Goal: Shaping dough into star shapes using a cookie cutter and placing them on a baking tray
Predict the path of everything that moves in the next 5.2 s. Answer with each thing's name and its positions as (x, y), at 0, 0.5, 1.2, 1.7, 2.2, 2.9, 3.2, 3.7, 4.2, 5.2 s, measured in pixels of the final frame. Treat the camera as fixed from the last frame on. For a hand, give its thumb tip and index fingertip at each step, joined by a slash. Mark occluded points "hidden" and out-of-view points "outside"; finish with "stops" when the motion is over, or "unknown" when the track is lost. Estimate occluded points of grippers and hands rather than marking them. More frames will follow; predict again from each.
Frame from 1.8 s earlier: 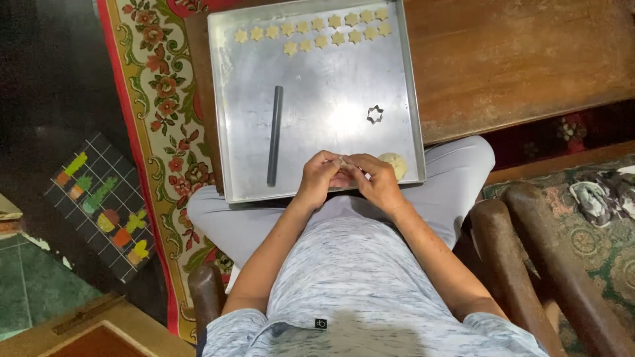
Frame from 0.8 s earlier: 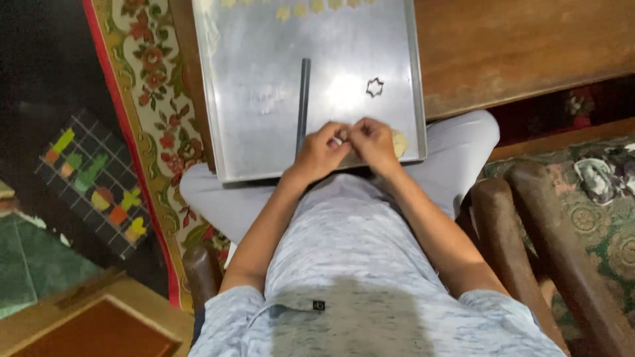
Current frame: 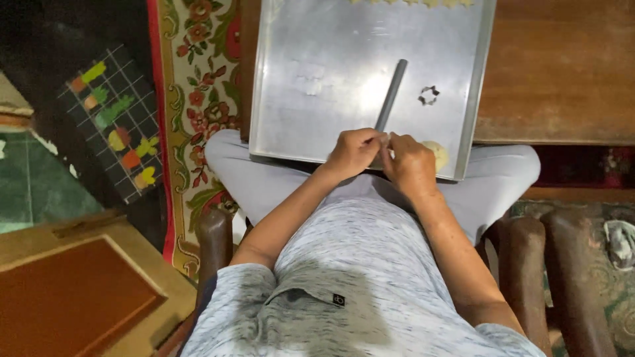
left hand: (380, 138)/(385, 139) (382, 140)/(384, 150) (375, 136)/(387, 150) (362, 129)/(386, 153) (380, 145)/(381, 151) (378, 143)/(384, 145) (370, 135)/(382, 148) (377, 148)/(386, 146) (377, 143)/(387, 132) (378, 147)/(379, 129)
right hand: (385, 142)/(391, 137) (378, 144)/(375, 132) (374, 147)/(372, 136) (378, 147)/(379, 141) (375, 157)/(381, 130) (373, 156)/(382, 132) (378, 149)/(381, 133) (375, 156)/(382, 135) (384, 150)/(384, 138) (384, 150)/(383, 140)

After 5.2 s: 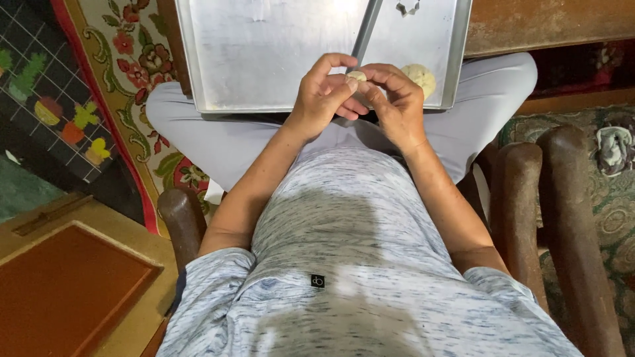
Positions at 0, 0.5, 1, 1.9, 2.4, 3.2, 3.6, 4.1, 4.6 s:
left hand: (354, 86)/(353, 62) (351, 86)/(349, 81) (359, 90)/(358, 81) (350, 93)/(353, 83) (356, 94)/(361, 85) (358, 97)/(361, 84) (362, 93)/(361, 78) (353, 91)/(354, 82) (364, 92)/(365, 68)
right hand: (363, 88)/(359, 76) (356, 92)/(358, 80) (368, 90)/(364, 84) (372, 90)/(363, 84) (371, 87)/(367, 86) (359, 90)/(357, 87) (369, 86)/(370, 74) (372, 87)/(371, 83) (369, 87)/(370, 87)

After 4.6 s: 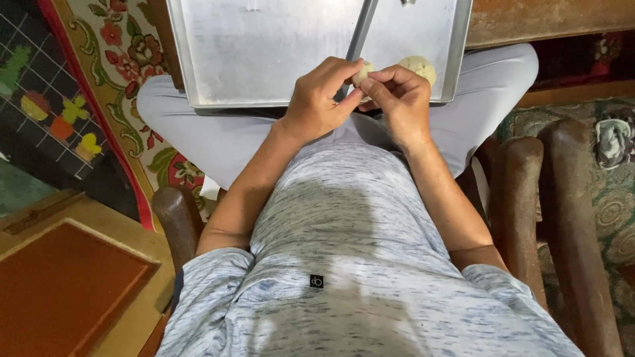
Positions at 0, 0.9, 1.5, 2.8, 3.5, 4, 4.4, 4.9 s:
left hand: (362, 87)/(364, 63) (357, 91)/(358, 73) (357, 85)/(346, 89) (352, 83)/(354, 78) (360, 84)/(362, 77) (355, 81)/(357, 68) (352, 91)/(357, 87) (353, 90)/(350, 86)
right hand: (367, 82)/(368, 82) (360, 85)/(364, 74) (372, 76)/(369, 82) (364, 80)/(365, 70) (365, 85)/(364, 64) (364, 87)/(364, 75) (364, 90)/(364, 79) (357, 96)/(363, 76)

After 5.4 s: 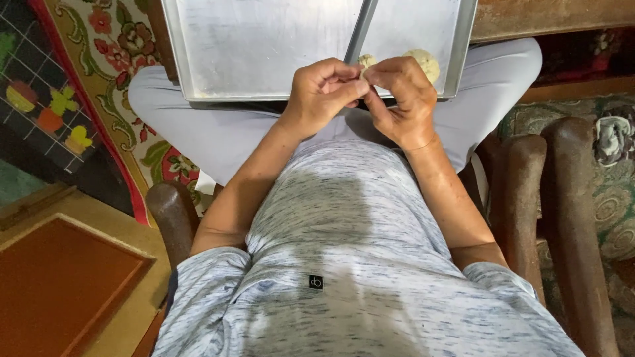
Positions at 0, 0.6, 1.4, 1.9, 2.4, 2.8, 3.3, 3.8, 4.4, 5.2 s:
left hand: (364, 89)/(362, 79) (359, 89)/(360, 84) (361, 83)/(365, 71) (359, 87)/(361, 77) (360, 82)/(365, 63) (360, 84)/(367, 62) (355, 81)/(356, 76) (355, 83)/(354, 83) (355, 83)/(359, 74) (358, 82)/(362, 68)
right hand: (362, 85)/(368, 79) (365, 91)/(367, 81) (377, 76)/(372, 80) (372, 83)/(368, 80) (377, 75)/(372, 73) (376, 75)/(374, 75) (369, 80)/(367, 67) (370, 84)/(371, 76) (374, 75)/(370, 73) (367, 85)/(367, 73)

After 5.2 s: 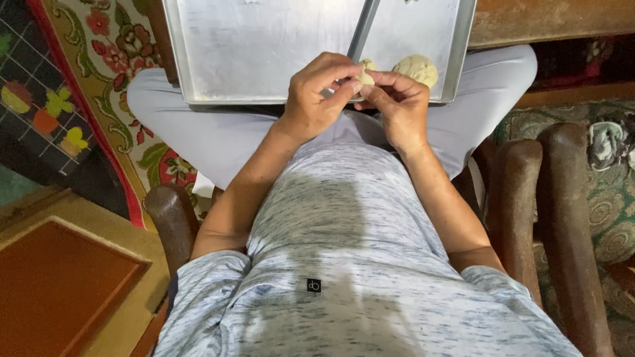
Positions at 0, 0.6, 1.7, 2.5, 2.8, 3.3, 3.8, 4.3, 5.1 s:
small piece of pale dough: (365, 78) (367, 78) (365, 83) (362, 81) (359, 80) (357, 86) (358, 78) (360, 80) (350, 79)
left hand: (357, 85)/(361, 72) (356, 82)/(361, 70) (357, 88)/(360, 78) (363, 90)/(355, 84) (356, 87)/(354, 88) (357, 89)/(357, 81) (356, 87)/(351, 84) (351, 90)/(357, 76) (346, 84)/(351, 74)

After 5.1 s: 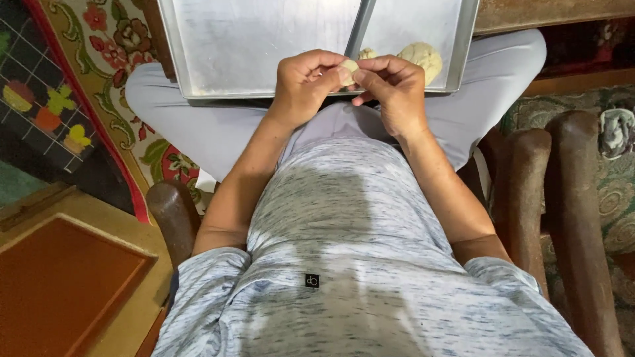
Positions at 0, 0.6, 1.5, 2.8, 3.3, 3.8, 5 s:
small piece of pale dough: (348, 70) (327, 10) stops
dark gray rolling pin: (363, 14) (359, 34) (351, 4) (347, 17) outside (346, 11) (338, 30)
left hand: (345, 76)/(349, 65) (317, 7)/outside (325, 9)/outside (324, 28)/outside outside (319, 2)/outside (320, 1)/(315, 5)
right hand: (359, 74)/(360, 66) (364, 27)/(365, 16) outside (338, 12)/outside unknown

